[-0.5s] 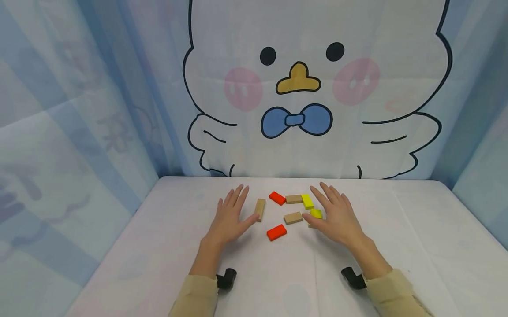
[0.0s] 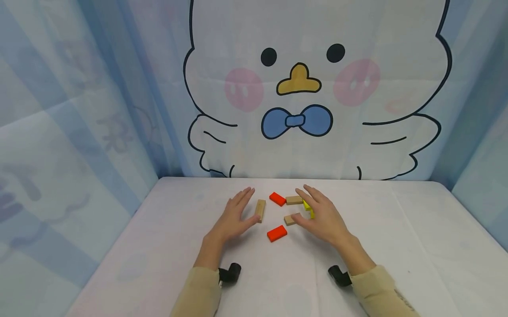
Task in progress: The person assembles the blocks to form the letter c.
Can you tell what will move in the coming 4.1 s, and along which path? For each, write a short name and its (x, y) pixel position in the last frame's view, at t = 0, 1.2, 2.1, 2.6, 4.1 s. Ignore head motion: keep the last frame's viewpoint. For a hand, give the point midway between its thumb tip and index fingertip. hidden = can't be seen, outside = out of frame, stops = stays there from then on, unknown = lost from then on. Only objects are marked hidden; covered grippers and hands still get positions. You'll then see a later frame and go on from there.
left hand: (259, 201) (260, 205) (264, 210) (268, 212) (269, 212)
right hand: (296, 202) (281, 232) (286, 236) (281, 238) (277, 238)

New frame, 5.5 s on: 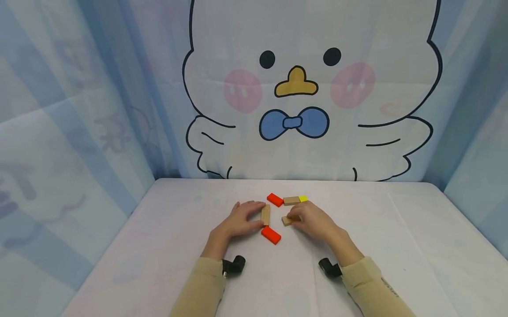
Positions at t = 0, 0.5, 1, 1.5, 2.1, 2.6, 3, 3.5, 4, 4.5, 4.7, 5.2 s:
plain wooden block: (290, 220) (291, 225) (294, 233) (293, 239) (290, 242) stops
right hand: (291, 221) (292, 225) (295, 233) (295, 239) (292, 242) (290, 244) (289, 244) (290, 240) (302, 222) (313, 222) stops

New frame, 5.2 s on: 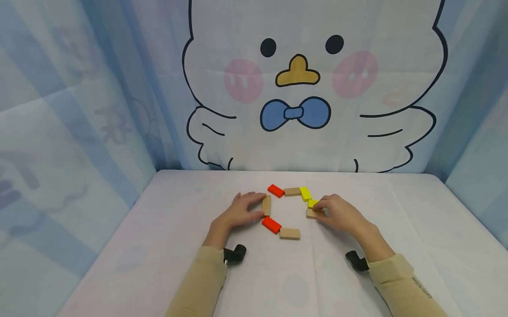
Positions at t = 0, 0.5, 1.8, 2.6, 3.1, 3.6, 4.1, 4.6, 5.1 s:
plain wooden block: (314, 214) (314, 215) (315, 219) (310, 222) (310, 227) stops
right hand: (316, 214) (315, 215) (313, 220) (308, 223) (308, 228) (306, 231) (306, 231) (306, 230) (309, 219)

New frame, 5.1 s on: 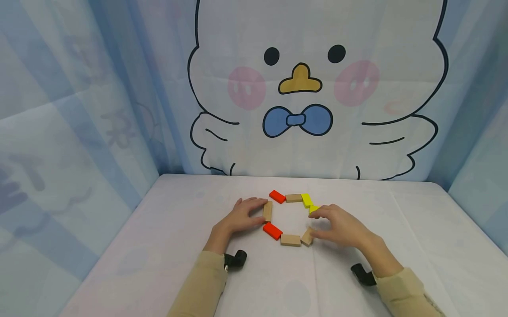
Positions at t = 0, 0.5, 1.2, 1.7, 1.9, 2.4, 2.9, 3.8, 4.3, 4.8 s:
small yellow square block: (314, 209) (314, 209) (315, 211) (314, 211) (314, 212) (312, 215) (312, 219) stops
right hand: (311, 225) (315, 214) (316, 210) (316, 211) (315, 212) (314, 214) (314, 218) (315, 220) (315, 221) (313, 213)

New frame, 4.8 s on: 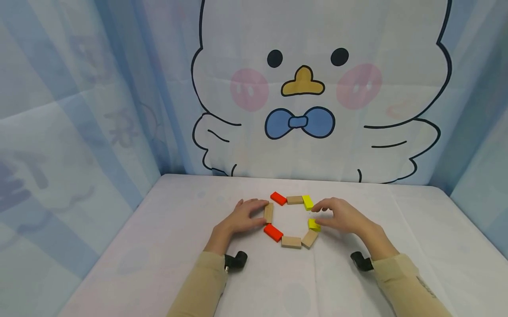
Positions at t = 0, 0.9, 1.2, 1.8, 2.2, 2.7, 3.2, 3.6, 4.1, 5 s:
right hand: (314, 215) (298, 200) (292, 196) (285, 195) (282, 197) (280, 200) (278, 200) (278, 197) (275, 198) (272, 195)

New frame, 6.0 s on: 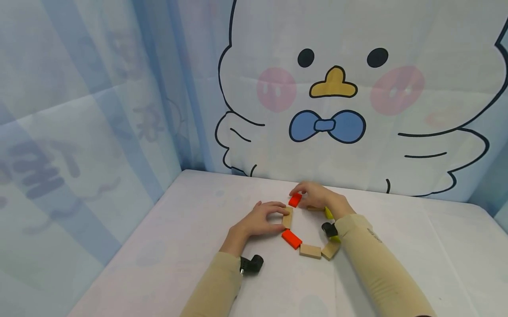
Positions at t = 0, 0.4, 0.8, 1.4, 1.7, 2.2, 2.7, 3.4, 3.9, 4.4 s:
right hand: (295, 199) (294, 199) (294, 200) (294, 201) (294, 201) (297, 199) (299, 199) (310, 202) (316, 206) (316, 203)

